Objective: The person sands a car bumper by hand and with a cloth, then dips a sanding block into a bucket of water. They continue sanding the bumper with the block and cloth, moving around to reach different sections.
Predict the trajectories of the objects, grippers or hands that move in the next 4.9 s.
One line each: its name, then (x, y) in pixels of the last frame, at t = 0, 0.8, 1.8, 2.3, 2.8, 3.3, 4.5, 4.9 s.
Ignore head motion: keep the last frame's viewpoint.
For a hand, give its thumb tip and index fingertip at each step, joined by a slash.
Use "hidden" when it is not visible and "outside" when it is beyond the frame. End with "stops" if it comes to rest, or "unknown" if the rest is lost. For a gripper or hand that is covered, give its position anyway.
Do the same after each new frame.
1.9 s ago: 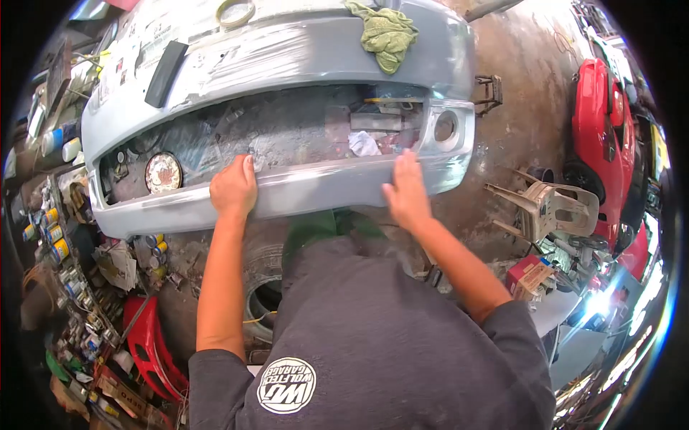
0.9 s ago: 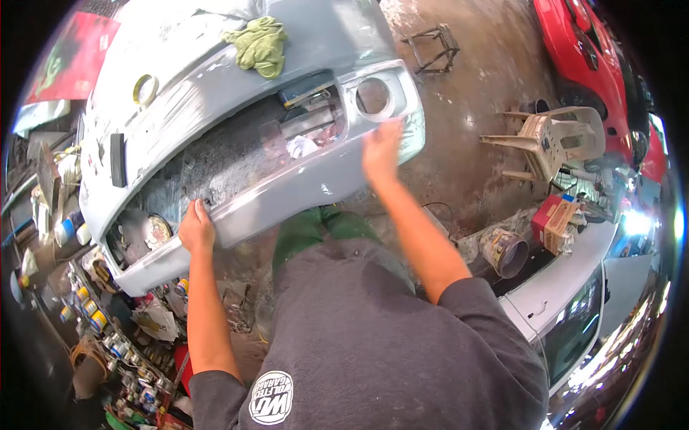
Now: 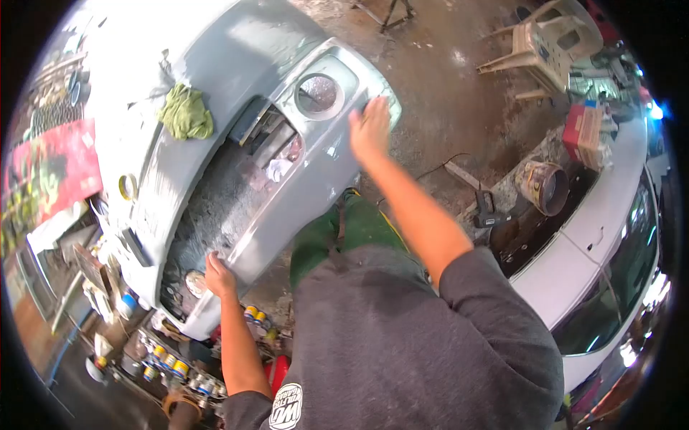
small dark sanding block with yellow edge: hidden (335, 181) (329, 204) (335, 194) (357, 246) (377, 227) hidden (353, 178)
left hand: (211, 255)/(215, 253) (232, 258)/(226, 253) (231, 258)/(227, 259) (230, 257)/(226, 258) (344, 218)/(355, 187) (333, 225)/(343, 195) (273, 265)/(250, 234) (273, 265)/(251, 233)
right hand: (350, 113)/(374, 97) (319, 188)/(349, 169) (317, 200)/(348, 192) (327, 188)/(354, 181) (352, 254)/(362, 237) (365, 236)/(388, 216) (312, 202)/(338, 179) (332, 193)/(355, 170)

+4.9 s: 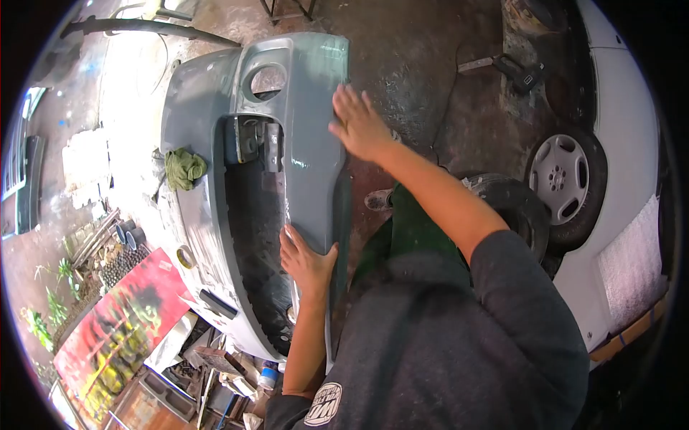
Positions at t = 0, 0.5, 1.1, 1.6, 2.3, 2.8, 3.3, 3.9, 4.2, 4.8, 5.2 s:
small dark sanding block with yellow edge: (337, 113) hidden hidden (328, 112) (483, 189) (485, 193) (464, 171) (399, 174) (343, 174) (316, 180) hidden
left hand: (332, 247)/(285, 224) (332, 246)/(284, 225) (332, 248)/(283, 228) (338, 248)/(297, 223) (366, 136)/(342, 102) (365, 134)/(339, 103) (358, 184)/(334, 151) (348, 238)/(322, 211) (339, 263)/(310, 242) (332, 267)/(290, 250) (331, 267)/(291, 251)
right hand: (331, 139)/(332, 105) (313, 182)/(312, 146) (332, 214)/(323, 180) (323, 127)/(325, 95) (481, 188)/(486, 176) (480, 196)/(487, 176) (457, 178)/(465, 147) (391, 189)/(392, 150) (345, 196)/(338, 159) (321, 207)/(309, 175) (289, 132)/(287, 102)

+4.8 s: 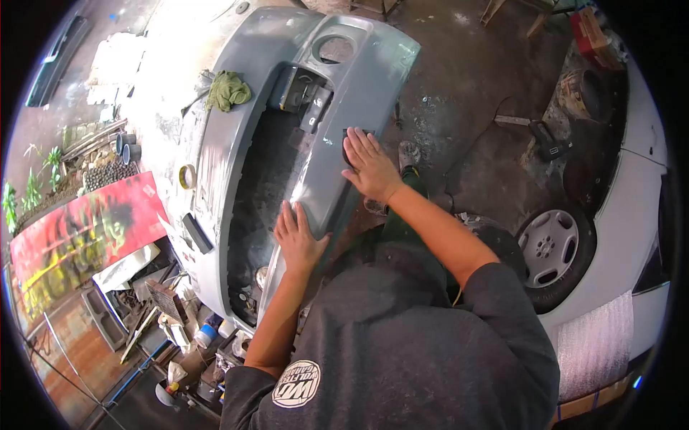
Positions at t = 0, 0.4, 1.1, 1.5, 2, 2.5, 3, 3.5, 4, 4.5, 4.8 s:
small dark sanding block with yellow edge: (350, 149) hidden hidden hidden (367, 47) (341, 55) (334, 86) (328, 81) (322, 77) (317, 133) (320, 140)
left hand: (326, 236)/(297, 203) (326, 236)/(297, 204) (320, 212)/(288, 196) (337, 118)/(320, 110) (349, 104)/(331, 96) (311, 137)/(310, 147) (289, 150)/(295, 160) (288, 152)/(294, 159) (293, 153)/(295, 159) (297, 157)/(291, 158) (293, 157)/(287, 156)
right hand: (343, 175)/(346, 142) (342, 100)/(353, 75) (364, 61)/(372, 42) (376, 85)/(360, 66) (379, 51)/(359, 44) (353, 59)/(325, 61) (332, 82)/(332, 87) (307, 65)/(300, 69) (325, 74)/(316, 81) (324, 132)/(313, 138) (327, 138)/(309, 144)

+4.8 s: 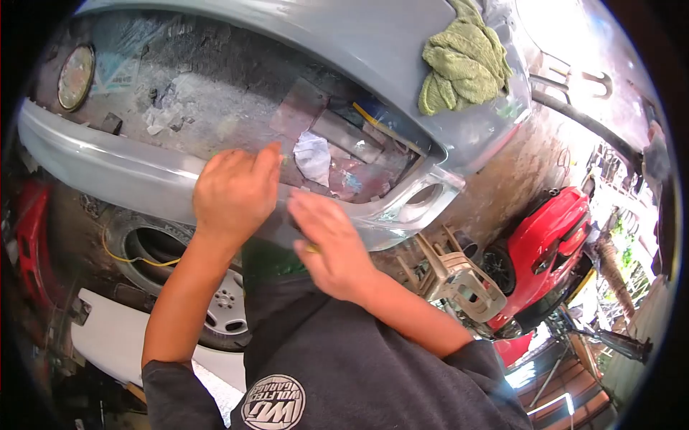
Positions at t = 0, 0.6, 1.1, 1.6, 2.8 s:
small dark sanding block with yellow edge: (305, 234) (332, 243) (390, 256) (393, 259) hidden
left hand: (275, 160)/(278, 146) (273, 154)/(273, 142) (286, 161)/(279, 149) (361, 199)/(340, 197) (365, 195)/(341, 178)
right hand: (308, 245)/(299, 204) (333, 254)/(336, 213) (386, 255)/(395, 233) (389, 262)/(398, 243) (374, 256)/(407, 239)

